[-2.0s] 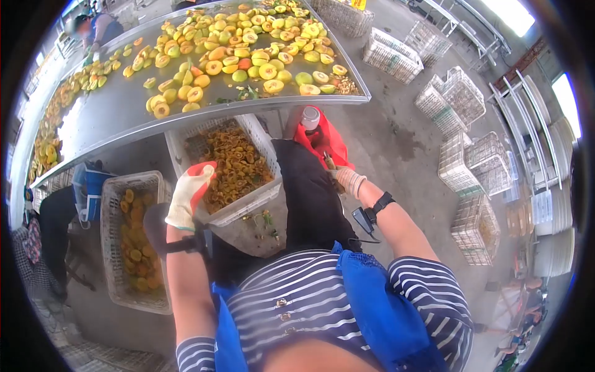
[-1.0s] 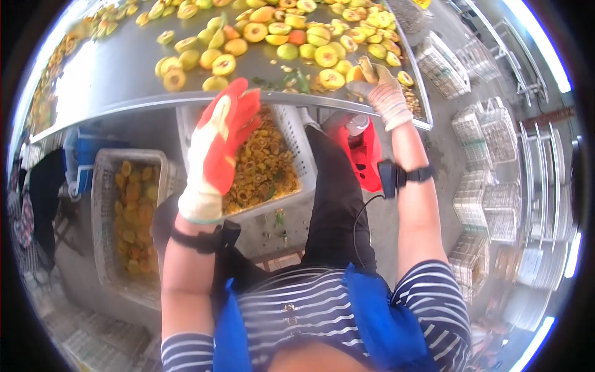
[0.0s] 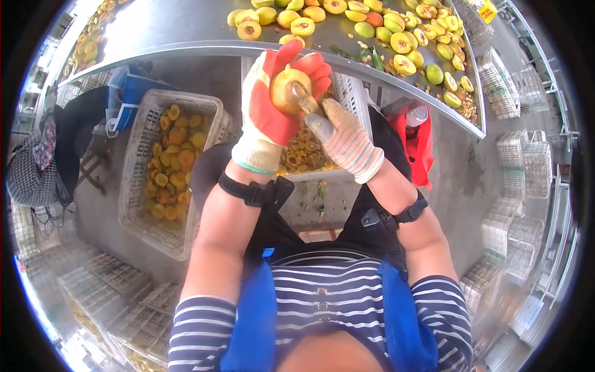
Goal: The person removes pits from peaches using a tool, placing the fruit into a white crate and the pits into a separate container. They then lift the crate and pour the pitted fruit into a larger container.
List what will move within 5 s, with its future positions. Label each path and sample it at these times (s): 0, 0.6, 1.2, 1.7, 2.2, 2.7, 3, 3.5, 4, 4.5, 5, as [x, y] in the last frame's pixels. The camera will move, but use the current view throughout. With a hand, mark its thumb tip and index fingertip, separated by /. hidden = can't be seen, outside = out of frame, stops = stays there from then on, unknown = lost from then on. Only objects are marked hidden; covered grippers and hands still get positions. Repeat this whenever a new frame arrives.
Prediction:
wooden-handled pitting tool: [303, 99] [308, 103] [315, 116] [317, 122] [407, 55] [365, 52] [329, 76] [301, 105] [306, 118] [309, 124] [320, 123]
yellow peach half: [290, 90] [299, 91] [311, 97] [317, 97] [297, 101] hidden hidden hidden hidden hidden hidden
yellow peach half: [404, 65] [404, 65] [404, 65] [404, 65] [400, 63] [336, 70] [304, 89] [287, 96] [298, 100] [310, 103] [319, 102]
left hand: [266, 53]/[297, 47] [290, 55]/[320, 61] [319, 65]/[330, 63] [320, 60]/[338, 66] [306, 56]/[314, 63] [239, 50]/[245, 40] [266, 53]/[302, 45] [256, 49]/[292, 51] [282, 50]/[310, 55] [327, 65]/[340, 81] [319, 59]/[347, 80]
right hand: [307, 121]/[314, 111] [308, 131]/[311, 110] [301, 144]/[300, 141] [310, 150]/[301, 141] [396, 63]/[410, 56] [343, 75]/[353, 49] [304, 95]/[322, 68] [311, 126]/[319, 107] [305, 141]/[301, 123] [299, 153]/[296, 146] [318, 155]/[313, 152]

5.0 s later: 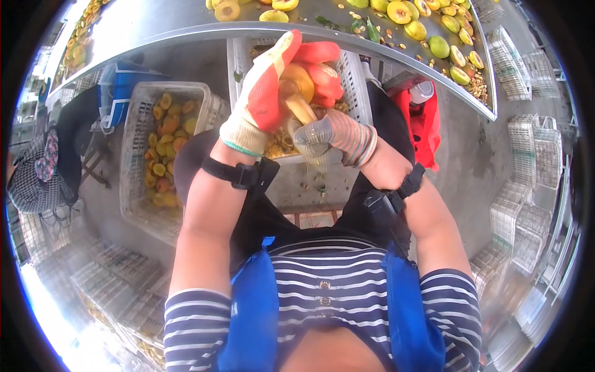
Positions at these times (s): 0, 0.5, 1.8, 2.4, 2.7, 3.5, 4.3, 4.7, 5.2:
wooden-handled pitting tool: [297, 106] [337, 100] [285, 76] [285, 92] [289, 102] [276, 83] [279, 96] stops
yellow peach half: [273, 17] [273, 17] [277, 65] [275, 83] [274, 91] [273, 70] [277, 69] [273, 72] [277, 69]
left hand: [287, 33]/[327, 54] [152, 74]/[150, 74] [240, 32]/[280, 20] [276, 62]/[296, 52] [285, 53]/[305, 65] [244, 30]/[275, 33] [259, 29]/[282, 35] [259, 28]/[287, 36] [269, 34]/[292, 36]
right hand: [296, 142]/[292, 138] [349, 101]/[341, 91] [282, 91]/[292, 58] [290, 118]/[300, 103] [300, 138]/[294, 124] [270, 117]/[266, 99] [264, 125]/[269, 117] [269, 122]/[277, 121] [269, 123]/[278, 131]

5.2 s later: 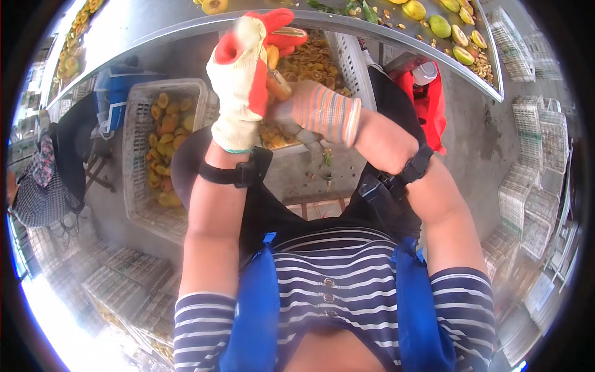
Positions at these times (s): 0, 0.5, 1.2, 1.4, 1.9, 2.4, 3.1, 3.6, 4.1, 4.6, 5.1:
wooden-handled pitting tool: [277, 84] [285, 111] [295, 84] [307, 99] [308, 113] [323, 109] [317, 25] outside [262, 34] [268, 48] [268, 60]
yellow peach half: [271, 58] [296, 87] [252, 62] [219, 70] [115, 193] hidden hidden hidden hidden hidden hidden
yellow peach half: outside outside outside outside outside outside outside outside [218, 47] [231, 38] [246, 38]
left hand: [253, 20]/[280, 20] [311, 33]/[328, 60] [218, 21]/[262, 13] [176, 38]/[218, 21] [89, 183]/[100, 166] [182, 195]/[186, 193] [102, 64]/[133, 27] [148, 23]/[176, 7] [177, 25]/[208, 1] [197, 11]/outside [217, 3]/outside
right hand: [265, 114]/[275, 121] [294, 140]/[285, 137] [280, 115]/[290, 103] [304, 127]/[312, 110] [318, 125]/[312, 112] [338, 121]/[319, 106] [307, 47]/[320, 27] outside [258, 58]/[259, 18] [277, 71]/[287, 49] [266, 88]/[275, 62]

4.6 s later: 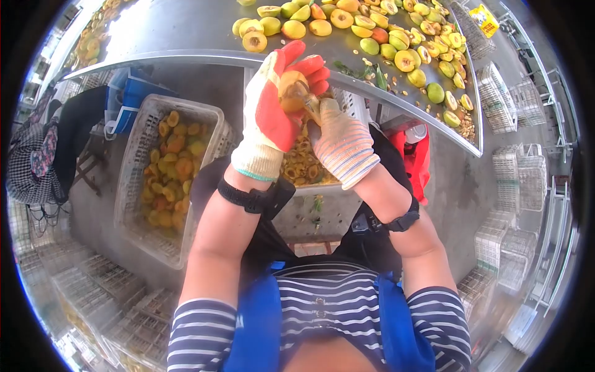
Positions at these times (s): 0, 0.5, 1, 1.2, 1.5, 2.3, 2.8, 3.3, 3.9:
wooden-handled pitting tool: [309, 102] [307, 113] [313, 120] [314, 125] [322, 134] [346, 148] [420, 56] [373, 61] [314, 97]
yellow peach half: [292, 89] [312, 93] [340, 101] [353, 107] [373, 124] [320, 129] hidden hidden hidden
yellow peach half: [404, 60] [404, 60] [404, 60] [404, 60] [404, 60] [404, 60] [405, 60] [344, 68] [299, 98]
left hand: [277, 56]/[300, 48] [290, 55]/[312, 52] [327, 62]/[349, 68] [343, 73]/[355, 87] [355, 89]/[362, 104] [295, 75]/[313, 73] [221, 52]/[231, 37] [314, 48]/[321, 39] [291, 60]/[318, 55]
right hand: [312, 124]/[324, 107] [302, 136]/[312, 116] [303, 148]/[299, 134] [305, 153]/[304, 139] [317, 164]/[312, 153] [351, 164]/[356, 151] [411, 65]/[420, 62] [347, 78]/[353, 66] [297, 110]/[305, 90]

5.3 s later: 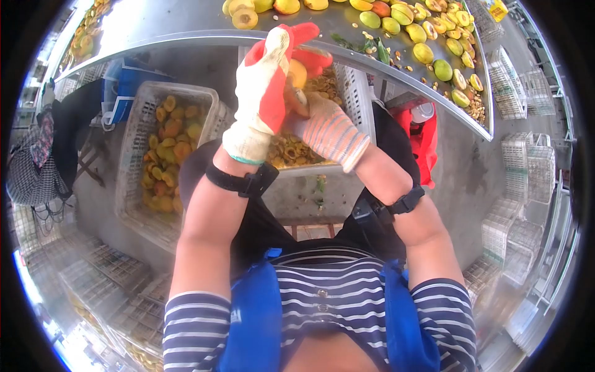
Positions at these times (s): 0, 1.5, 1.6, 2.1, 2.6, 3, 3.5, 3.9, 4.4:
wooden-handled pitting tool: [297, 100] [326, 109] [323, 119] [436, 49] [433, 49] [325, 43] [292, 82] [295, 89] [302, 107]
yellow peach half: [423, 53] [423, 53] [423, 53] [425, 52] [408, 39] [292, 62] [280, 78] [288, 90] [298, 87]
left hand: [285, 29]/[312, 34] [281, 35]/[316, 44] [266, 35]/[302, 41] [164, 20]/[198, 1] [305, 16]/[319, 16] [266, 28]/[302, 20] [239, 32]/[277, 28] [283, 41]/[307, 49] [312, 43]/[331, 66]
right hand: [281, 116]/[281, 99] [317, 137]/[319, 135] [321, 142]/[323, 131] [424, 56]/[435, 54] [418, 46]/[418, 37] [309, 58]/[323, 42] [309, 93]/[305, 73] [316, 102]/[316, 91] [288, 131]/[293, 117]

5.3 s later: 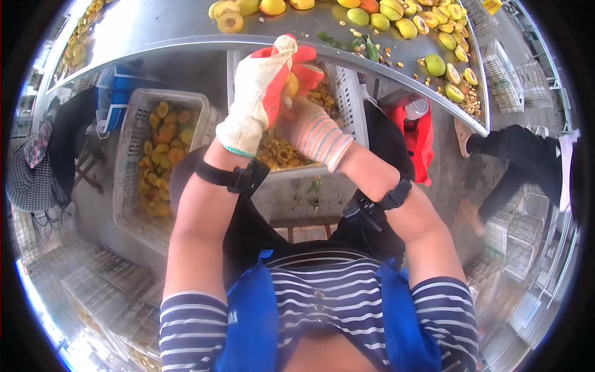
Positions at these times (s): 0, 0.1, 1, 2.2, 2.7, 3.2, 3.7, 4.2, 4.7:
wooden-handled pitting tool: [286, 107] [288, 104] [296, 115] hidden [368, 107] [433, 55] [407, 30] [294, 36] [370, 11]
yellow peach half: [290, 86] [290, 85] [298, 92] hidden [129, 174] hidden hidden hidden hidden
green peach half: [434, 65] [434, 65] [434, 65] [434, 65] [434, 65] [435, 55] [292, 26] [248, 19] [248, 19]
bunch of green leaves and scraps: [361, 46] [361, 46] [361, 46] [361, 46] [361, 46] [361, 46] [361, 46] [303, 42] hidden
left hand: [296, 42]/[310, 56] [300, 44]/[313, 59] [295, 38]/[324, 58] [321, 74]/[378, 82] [92, 132]/[93, 122] [308, 40]/[314, 43] [290, 33]/[303, 31] [245, 30]/[267, 23] [258, 26]/[280, 25]
right hand: [272, 121]/[269, 97] [277, 124]/[273, 107] [290, 146]/[291, 140] [333, 132]/[328, 109] [375, 130]/[376, 121] [429, 60]/[439, 59] [393, 42]/[405, 38] [311, 41]/[302, 37] [373, 19]/[376, 14]

